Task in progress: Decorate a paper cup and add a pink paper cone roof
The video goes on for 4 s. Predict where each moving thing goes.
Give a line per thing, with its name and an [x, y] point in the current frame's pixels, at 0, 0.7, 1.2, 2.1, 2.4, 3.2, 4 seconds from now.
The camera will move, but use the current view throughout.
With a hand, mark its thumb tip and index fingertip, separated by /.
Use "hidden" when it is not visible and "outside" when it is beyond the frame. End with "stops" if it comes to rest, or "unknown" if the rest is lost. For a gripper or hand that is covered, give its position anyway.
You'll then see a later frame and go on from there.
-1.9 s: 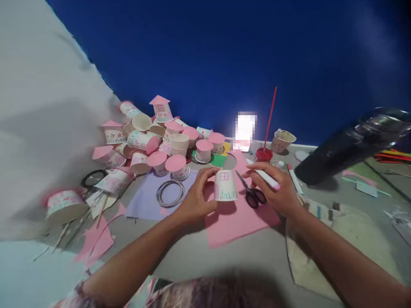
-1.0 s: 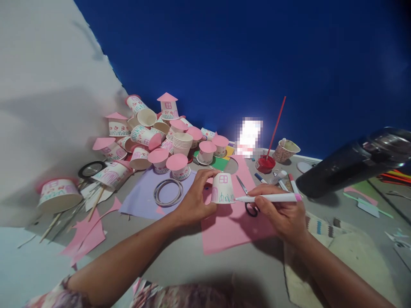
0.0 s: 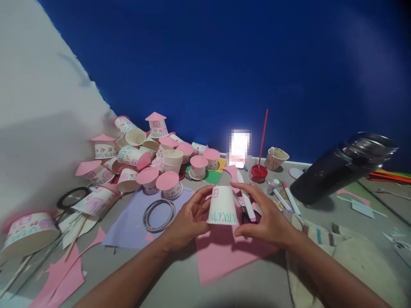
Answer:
white paper cup with drawn window and grass: [222, 206] [215, 197] [215, 194] [222, 210] [230, 218] [222, 207] [220, 206]
white marker with pink end: [246, 198] [265, 176] [258, 159] [244, 194] [252, 198] stops
left hand: [219, 229]/[216, 189] [206, 210]/[216, 188] [213, 208]/[206, 183] [217, 231]/[221, 193] [216, 234]/[224, 198] [216, 217]/[225, 203] [214, 216]/[223, 200]
right hand: [232, 231]/[233, 186] [260, 186]/[257, 172] [266, 173]/[258, 166] [233, 253]/[239, 194] [233, 251]/[238, 197] [285, 185]/[278, 199] [260, 145]/[265, 148]

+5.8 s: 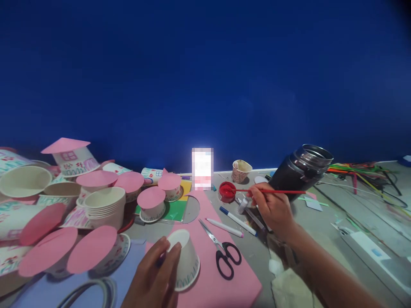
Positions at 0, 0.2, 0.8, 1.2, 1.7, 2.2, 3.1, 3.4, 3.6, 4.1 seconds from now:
white paper cup with drawn window and grass: hidden hidden [171, 264] [182, 268] [180, 272] stops
long red paintbrush: [270, 191] [289, 185] [245, 243] [243, 251] [260, 286] outside outside outside outside outside
right hand: [256, 186]/[252, 195] [272, 179]/[264, 185] [258, 219]/[259, 219] [251, 224]/[249, 227] [251, 241]/[248, 241] [238, 262]/[236, 265] [232, 272]/[230, 275] [235, 263]/[232, 266] [233, 267]/[231, 268] [235, 262]/[232, 266]

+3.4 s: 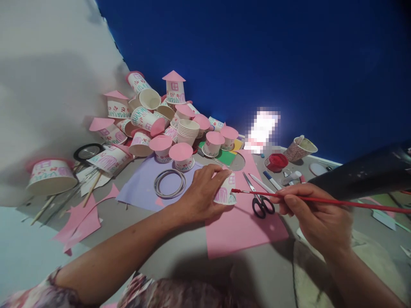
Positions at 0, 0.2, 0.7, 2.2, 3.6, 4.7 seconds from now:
long red paintbrush: [320, 201] [321, 201] [323, 201] [325, 200] [325, 202] [330, 198]
left hand: [230, 204]/[234, 174] [230, 204]/[234, 174] [229, 205]/[233, 174] [230, 203]/[233, 174] [232, 203]/[233, 175] [220, 197]/[232, 172]

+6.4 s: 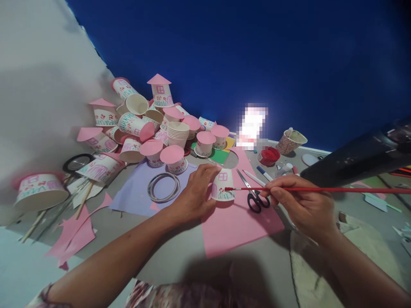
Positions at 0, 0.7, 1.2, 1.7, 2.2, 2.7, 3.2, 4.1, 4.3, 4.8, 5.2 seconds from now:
long red paintbrush: [316, 189] [318, 188] [318, 188] [322, 178] [316, 177] [343, 177] [320, 162] [328, 160] [361, 157] [326, 182] [320, 185]
left hand: [216, 196]/[224, 171] [216, 197]/[225, 170] [216, 196]/[225, 171] [218, 197]/[226, 171] [215, 197]/[224, 171] [219, 192]/[219, 167] [220, 192]/[216, 166] [218, 192]/[215, 166] [221, 191]/[219, 165] [213, 194]/[222, 168] [213, 194]/[223, 169]
right hand: [273, 186]/[268, 192] [274, 185]/[270, 191] [273, 185]/[268, 192] [285, 174]/[281, 182] [281, 175]/[277, 179] [299, 158]/[293, 158] [288, 152]/[283, 156] [294, 151]/[289, 156] [317, 150]/[303, 154] [281, 179]/[277, 180] [276, 182]/[271, 184]

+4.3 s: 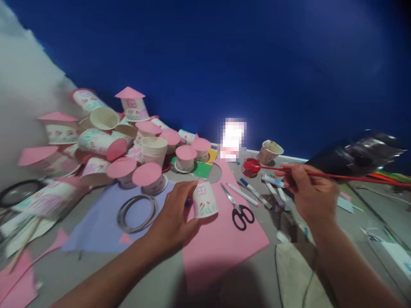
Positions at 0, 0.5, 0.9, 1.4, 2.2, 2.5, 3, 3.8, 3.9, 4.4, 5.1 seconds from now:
white paper cup with drawn window and grass: [205, 199] [203, 206] [203, 207] [203, 208] [204, 209] [205, 205] [206, 205] stops
long red paintbrush: [328, 175] [301, 205] [295, 210] [296, 210] [297, 208] [300, 201] [301, 204] stops
left hand: [203, 215]/[200, 186] [194, 221]/[202, 191] [194, 220]/[203, 193] [194, 221]/[203, 193] [197, 223]/[205, 194] [200, 224]/[201, 190] [198, 227]/[202, 190] stops
right hand: [291, 168]/[280, 170] [261, 202]/[257, 202] [256, 207]/[251, 208] [255, 206]/[251, 209] [257, 205]/[252, 207] [265, 199]/[262, 198] [261, 201]/[257, 202] [261, 201]/[256, 204] [262, 201]/[258, 203] stops

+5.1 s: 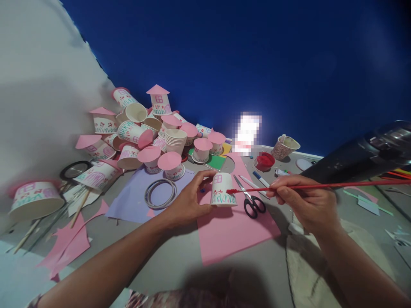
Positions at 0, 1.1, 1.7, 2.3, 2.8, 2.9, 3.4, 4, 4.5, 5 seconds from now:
long red paintbrush: [317, 187] [321, 186] [318, 182] [307, 185] [309, 182] [308, 185] [310, 186] [314, 187] stops
right hand: [277, 185]/[273, 188] [278, 185]/[274, 188] [282, 182]/[278, 181] [277, 183]/[273, 185] [282, 182]/[277, 185] [280, 182]/[275, 185] [280, 184]/[276, 186] [280, 186]/[276, 188] stops

